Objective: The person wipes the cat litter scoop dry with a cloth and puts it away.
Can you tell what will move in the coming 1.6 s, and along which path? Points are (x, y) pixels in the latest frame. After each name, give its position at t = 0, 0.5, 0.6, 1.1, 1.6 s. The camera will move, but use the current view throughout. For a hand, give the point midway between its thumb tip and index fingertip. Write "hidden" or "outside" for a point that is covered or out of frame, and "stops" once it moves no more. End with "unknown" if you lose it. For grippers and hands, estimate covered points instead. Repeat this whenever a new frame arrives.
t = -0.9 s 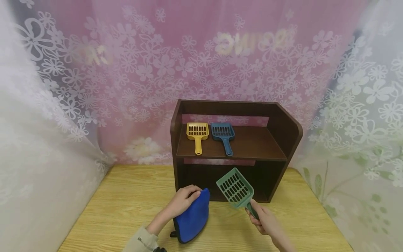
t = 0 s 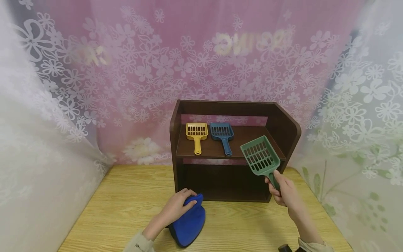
green cat litter scoop: (263, 160) (259, 133) (258, 132) (257, 133) (254, 133)
blue cloth: (190, 222) (187, 225) (187, 225) (184, 222) (182, 218)
left hand: (202, 199) (193, 201) (191, 201) (178, 202) (172, 201)
right hand: (273, 176) (268, 146) (267, 144) (260, 140) (259, 138)

